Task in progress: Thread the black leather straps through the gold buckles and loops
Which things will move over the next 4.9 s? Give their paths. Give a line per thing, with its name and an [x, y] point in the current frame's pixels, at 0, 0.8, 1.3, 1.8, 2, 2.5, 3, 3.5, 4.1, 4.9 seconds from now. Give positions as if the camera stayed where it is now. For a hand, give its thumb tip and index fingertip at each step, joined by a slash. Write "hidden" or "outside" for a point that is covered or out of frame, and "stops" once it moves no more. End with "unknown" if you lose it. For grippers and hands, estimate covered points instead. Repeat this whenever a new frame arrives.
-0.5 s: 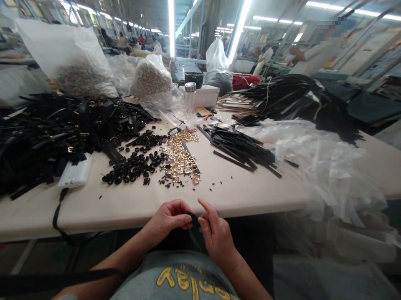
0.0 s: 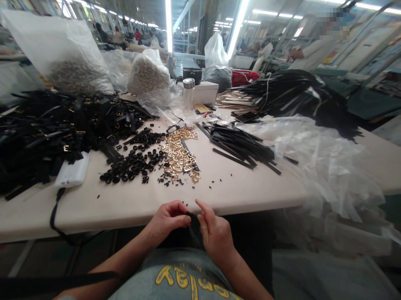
black leather strap: [194, 222] [189, 220] [191, 219] [191, 218] [191, 218] [192, 218] [191, 220] [192, 223] [202, 215] [187, 215]
gold buckle: hidden hidden hidden hidden hidden hidden hidden hidden [172, 171] [183, 199]
left hand: [192, 219]/[188, 217] [187, 221]/[186, 223] [188, 220]/[187, 222] [189, 217]/[186, 221] [190, 218]/[186, 221] [191, 217]/[186, 219] [191, 218]/[185, 221] [178, 175]/[179, 175] [176, 168]/[172, 167] [181, 197]/[176, 194]
right hand: [202, 216]/[197, 201] [191, 224]/[195, 233] [193, 224]/[194, 234] [193, 224]/[190, 231] [193, 223]/[194, 230] [194, 224]/[194, 231] [194, 225]/[195, 231] [197, 228]/[201, 238] [204, 218]/[202, 229] [188, 218]/[189, 229]

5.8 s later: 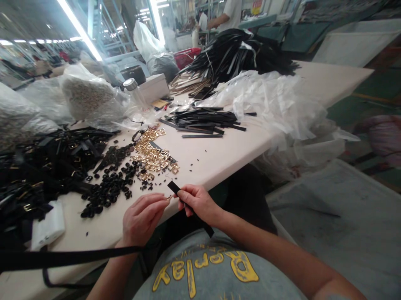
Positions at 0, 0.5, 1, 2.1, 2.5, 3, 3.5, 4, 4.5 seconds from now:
black leather strap: [185, 202] [187, 201] [182, 198] [178, 206] [179, 207] [180, 210] [177, 210] [179, 209] [181, 212]
gold buckle: [170, 197] [174, 200] [169, 195] [174, 204] [175, 203] [176, 207] [173, 206] [180, 206] [179, 210]
left hand: [162, 205]/[169, 205] [171, 200]/[169, 197] [165, 198]/[167, 193] [172, 202]/[170, 195] [174, 209]/[171, 199] [174, 210]/[171, 201] [172, 209]/[168, 202] [179, 214]/[176, 210] [177, 211]/[174, 210]
right hand: [177, 193]/[176, 200] [176, 199]/[176, 201] [180, 198]/[179, 206] [176, 211]/[182, 218] [176, 211]/[174, 215] [180, 214]/[175, 216] [173, 218]/[177, 217] [175, 215]/[183, 218] [175, 222]/[183, 218]

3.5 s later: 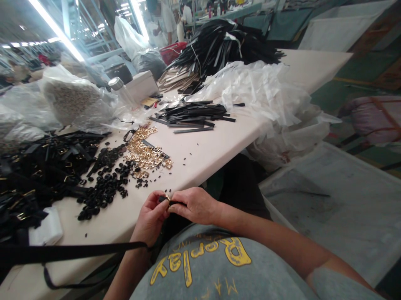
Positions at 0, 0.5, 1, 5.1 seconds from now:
gold buckle: [168, 198] [174, 199] [174, 202] [180, 199]
left hand: [167, 201]/[163, 196] [174, 205]/[171, 203] [171, 203]/[169, 202] [180, 204]/[177, 206]

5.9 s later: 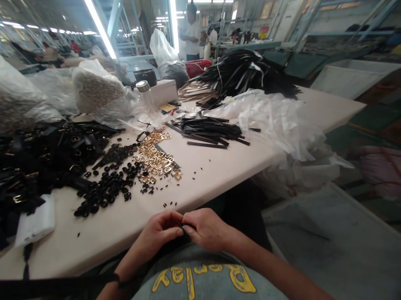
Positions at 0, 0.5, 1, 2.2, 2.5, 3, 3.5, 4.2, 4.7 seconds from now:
black leather strap: [182, 228] [176, 216] [170, 191] [153, 240] [154, 241] [153, 259] [169, 214] [178, 197] [178, 188]
gold buckle: [181, 213] [176, 209] [169, 202] hidden hidden hidden [191, 226] [194, 211] hidden
small black loop: hidden hidden hidden hidden hidden hidden hidden [127, 182] [146, 187]
left hand: [183, 230]/[183, 222] [176, 218]/[174, 220] [170, 206]/[170, 208] [181, 259]/[185, 244] [184, 257]/[186, 247] [183, 271]/[184, 256] [144, 209]/[146, 206] [133, 182]/[133, 183] [145, 188]/[142, 189]
right hand: [185, 229]/[186, 233] [181, 212]/[185, 213] [171, 212]/[173, 206] [180, 255]/[179, 260] [182, 251]/[183, 260] [184, 260]/[193, 266] [187, 224]/[192, 235] [191, 208]/[191, 219] [187, 201]/[188, 211]

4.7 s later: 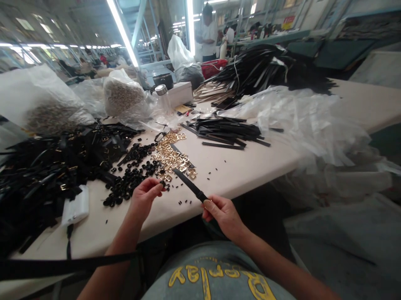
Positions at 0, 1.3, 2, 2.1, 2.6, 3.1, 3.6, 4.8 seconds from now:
black leather strap: [193, 187] [181, 183] [178, 192] [178, 193] [184, 195] [183, 196] [179, 196] [177, 194]
small black loop: [163, 184] [186, 199] [191, 206] [191, 206] [193, 206] [193, 209] stops
left hand: [162, 185]/[160, 186] [186, 202]/[184, 202] [188, 211]/[186, 204] [188, 212]/[188, 205] [189, 211]/[191, 206] [186, 213]/[190, 209] [187, 215]/[188, 209] [188, 217]/[190, 212]
right hand: [202, 200]/[203, 210] [192, 201]/[196, 209] [192, 211]/[198, 213] [192, 211]/[199, 213] [192, 213]/[199, 216] [196, 216]/[193, 222] [194, 214]/[191, 220] [196, 215]/[185, 217]

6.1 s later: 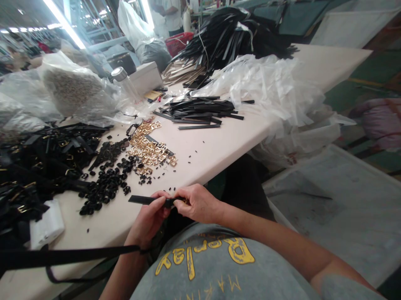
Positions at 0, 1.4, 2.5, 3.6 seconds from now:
small black loop: [169, 203] [172, 201] [175, 197] [172, 196]
right hand: [177, 203]/[172, 207] [174, 206]/[176, 209] [177, 201]/[179, 202] [177, 191]/[177, 194]

